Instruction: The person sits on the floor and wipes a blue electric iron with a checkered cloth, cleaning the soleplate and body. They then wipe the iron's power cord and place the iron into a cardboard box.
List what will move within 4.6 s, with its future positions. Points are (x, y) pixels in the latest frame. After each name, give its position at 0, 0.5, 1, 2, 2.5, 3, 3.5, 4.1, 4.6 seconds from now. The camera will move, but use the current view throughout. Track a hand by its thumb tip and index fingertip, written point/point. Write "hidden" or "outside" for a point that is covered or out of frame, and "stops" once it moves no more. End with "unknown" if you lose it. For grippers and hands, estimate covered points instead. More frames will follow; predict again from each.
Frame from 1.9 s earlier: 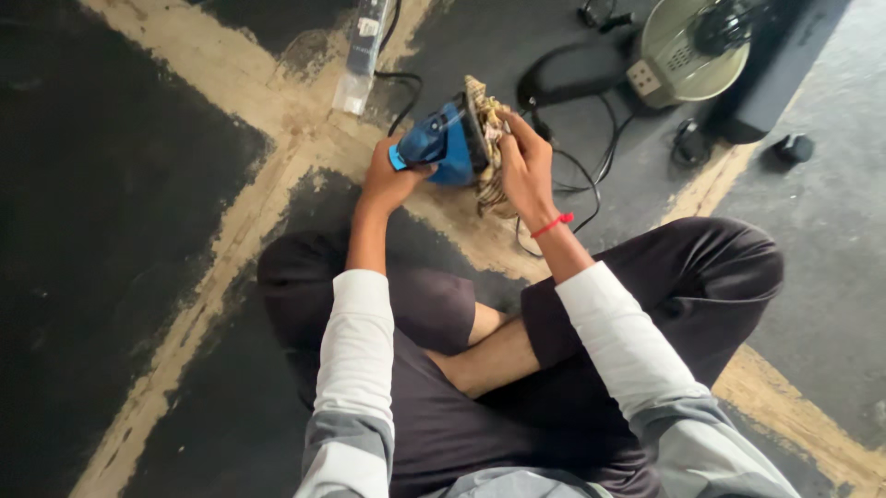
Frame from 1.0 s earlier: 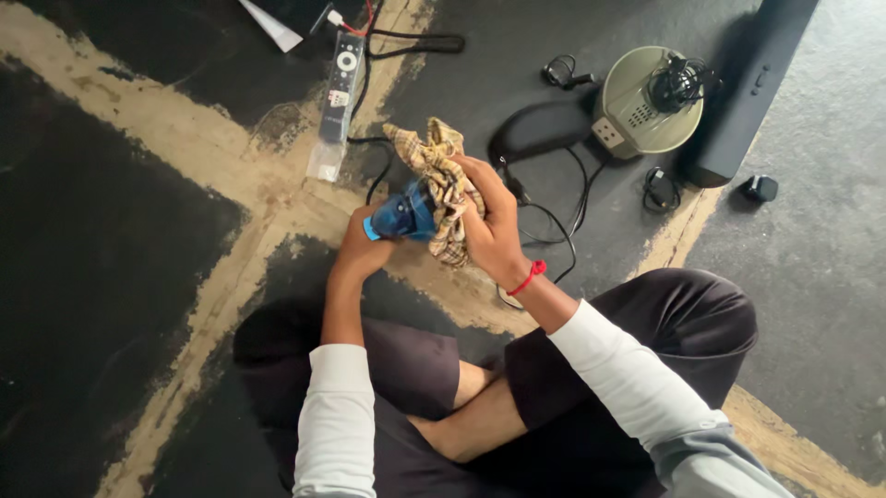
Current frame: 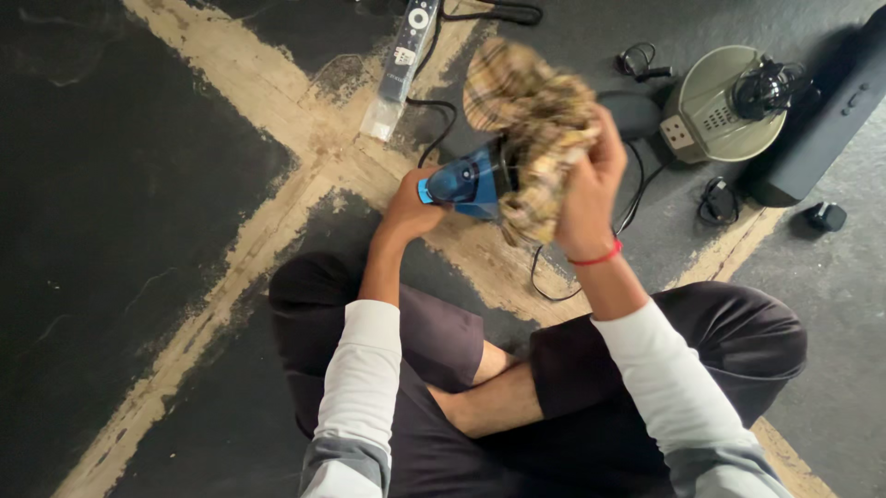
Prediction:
blue electric iron: (468, 183) (468, 184) (470, 182) (501, 185) (501, 185) (498, 186) (498, 212) stops
beige checkered cloth: (537, 138) (540, 157) (518, 163) (563, 288) (495, 275) (461, 108) (459, 147) (578, 202) (558, 196)
left hand: (448, 208)/(454, 179) (448, 206)/(455, 185) (445, 201)/(460, 177) (534, 334)/(502, 250) (501, 311)/(452, 250) (439, 148)/(452, 126) (441, 173)/(451, 154) (567, 251)/(562, 199) (541, 195)/(528, 158)
right hand: (568, 142)/(572, 111) (568, 127)/(572, 104) (524, 145)/(527, 141) (603, 253)/(597, 234) (598, 313)/(585, 256) (524, 235)/(569, 166) (522, 250)/(560, 190) (544, 270)/(636, 210) (549, 208)/(581, 163)

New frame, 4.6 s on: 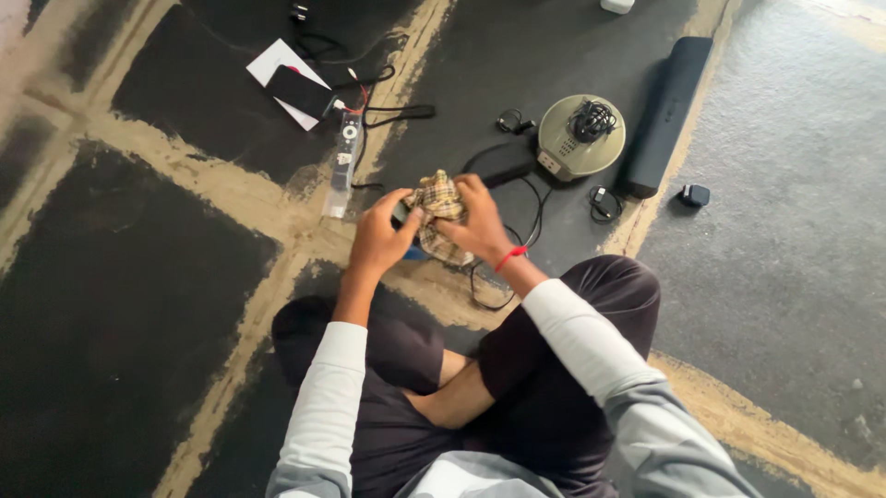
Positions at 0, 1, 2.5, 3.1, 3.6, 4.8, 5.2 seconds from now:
blue electric iron: (411, 232) (399, 217) (388, 210) (395, 212) (392, 211) (394, 219) (397, 221)
beige checkered cloth: (443, 212) (431, 203) (422, 198) (435, 212) (433, 203) stops
left hand: (420, 208)/(409, 189) (388, 185)/(396, 174) (400, 205)/(382, 177) (405, 210)/(380, 183) (404, 213)/(380, 185) (406, 227)/(382, 193) (406, 229)/(382, 195)
right hand: (440, 221)/(450, 186) (432, 207)/(440, 156) (432, 220)/(419, 180) (441, 208)/(435, 183) (439, 206)/(427, 181) (426, 225)/(424, 197) (437, 217)/(421, 186)

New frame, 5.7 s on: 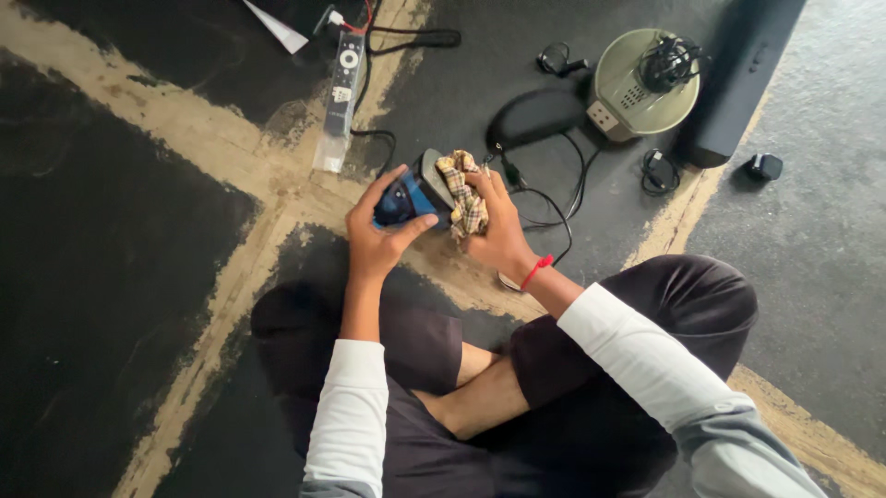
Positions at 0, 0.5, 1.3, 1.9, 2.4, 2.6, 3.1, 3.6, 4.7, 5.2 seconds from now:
blue electric iron: (414, 195) (419, 200) (406, 198) (421, 199) (421, 198) (412, 204) (421, 199) (416, 199) (419, 198) (431, 177)
beige checkered cloth: (464, 192) (470, 214) (450, 208) (463, 199) (465, 199) (450, 204) (462, 197) (456, 199) (472, 194) (466, 192)
left hand: (433, 217)/(405, 170) (437, 217)/(406, 172) (420, 217)/(399, 173) (385, 192)/(402, 176) (385, 192)/(401, 177) (385, 192)/(401, 178) (386, 193)/(404, 179) (385, 192)/(404, 179) (525, 455)/(528, 401) (455, 284)/(439, 245)
right hand: (459, 226)/(460, 175) (471, 246)/(473, 195) (452, 251)/(457, 201) (428, 231)/(458, 170) (430, 229)/(460, 174) (418, 245)/(453, 180) (425, 233)/(461, 171) (424, 236)/(454, 172) (432, 226)/(465, 168) (429, 228)/(465, 169)

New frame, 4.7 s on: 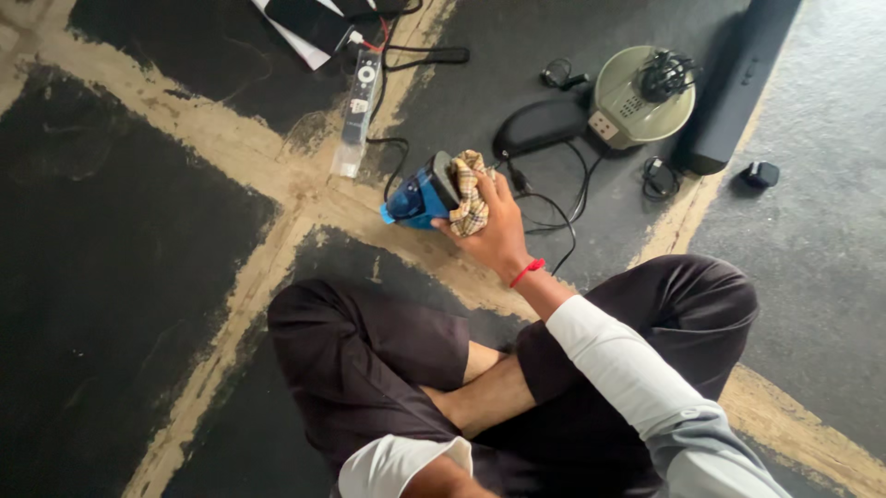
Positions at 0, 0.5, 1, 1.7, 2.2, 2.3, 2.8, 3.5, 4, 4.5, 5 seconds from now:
blue electric iron: (422, 195) (434, 177) (411, 193) (411, 194) (425, 196) (426, 196) (422, 194) (417, 194) (423, 198) (421, 199) (418, 203)
beige checkered cloth: (471, 192) (466, 190) (443, 186) (441, 173) (462, 183) (462, 184) (457, 178) (447, 170) (459, 185) (446, 172) (435, 167)
left hand: (508, 383)/(511, 339) (451, 250)/(437, 215) (409, 191)/(402, 169) (406, 191)/(400, 169) (397, 192)/(402, 172) (399, 192)/(402, 171) (398, 194)/(402, 174) (398, 196)/(399, 176) stops
right hand: (434, 222)/(464, 168) (432, 223)/(465, 169) (411, 233)/(436, 159) (441, 198)/(440, 160) (461, 178)/(463, 171) (462, 178)/(465, 172) (456, 181)/(459, 170) (438, 192)/(440, 155) (453, 177)/(456, 162) (446, 185)/(442, 160) (445, 183)/(438, 160)

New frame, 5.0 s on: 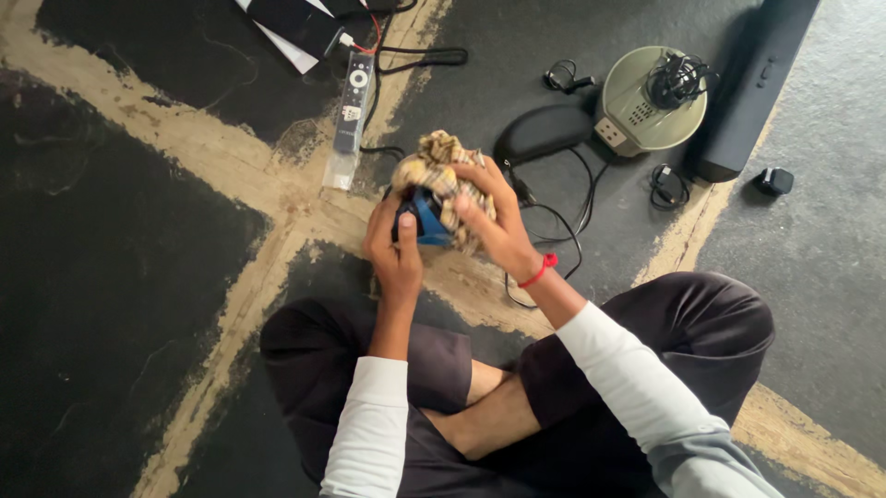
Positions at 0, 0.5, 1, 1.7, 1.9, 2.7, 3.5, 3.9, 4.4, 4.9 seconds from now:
blue electric iron: (425, 219) (435, 216) (427, 218) (425, 235) (433, 235) (435, 230) (410, 214) (382, 203) (409, 204) (383, 207)
beige checkered cloth: (446, 183) (463, 187) (469, 216) (442, 197) (450, 200) (470, 208) (494, 205) (481, 245) (483, 253) (494, 228)
left hand: (406, 214)/(401, 190) (409, 215)/(412, 191) (410, 210)/(412, 187) (401, 214)/(407, 209) (402, 209)/(411, 228) (373, 208)/(401, 232) (328, 229)/(359, 206) (333, 226)/(366, 235) (340, 225)/(393, 233) (306, 231)/(371, 242)
right hand: (458, 202)/(449, 173) (460, 185)/(464, 169) (460, 228)/(474, 195) (436, 246)/(441, 180) (449, 245)/(446, 187) (457, 274)/(458, 180) (483, 238)/(488, 176) (508, 221)/(471, 213) (507, 209)/(483, 210) (503, 203)/(493, 206)

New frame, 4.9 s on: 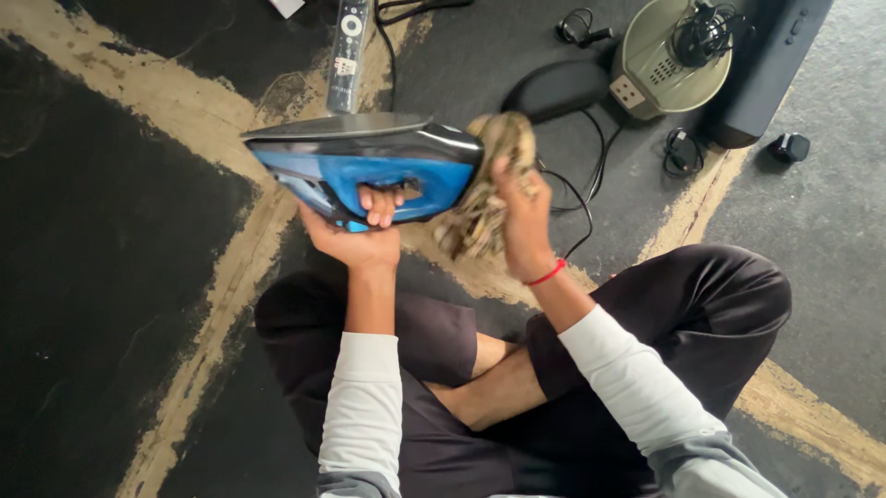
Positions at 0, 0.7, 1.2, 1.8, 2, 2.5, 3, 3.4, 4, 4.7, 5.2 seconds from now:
blue electric iron: (371, 169) (385, 178) (399, 190) (363, 170) (365, 172) (420, 177) (462, 233) (457, 227) (439, 204) (436, 193) (437, 204)
beige checkered cloth: (490, 191) (484, 159) (486, 167) (464, 216) (479, 192) (474, 162) (481, 175) (480, 165) (481, 174) (483, 169) (478, 199)
left hand: (289, 196)/(358, 208) (316, 202)/(383, 222) (305, 203)/(370, 179) (274, 197)/(347, 208) (281, 197)/(352, 208) (364, 191)/(410, 193) (404, 219)/(429, 247) (374, 185)/(421, 206) (341, 167)/(375, 159) (483, 214)/(430, 195) (470, 241)/(439, 201)
right hand: (501, 164)/(490, 167) (483, 162)/(486, 127) (497, 154)/(473, 152) (479, 174)/(460, 187) (498, 164)/(482, 165) (470, 201)/(479, 149) (512, 178)/(486, 158) (510, 168)/(493, 152) (496, 167)/(482, 161) (498, 173)/(484, 159) (491, 205)/(481, 187)

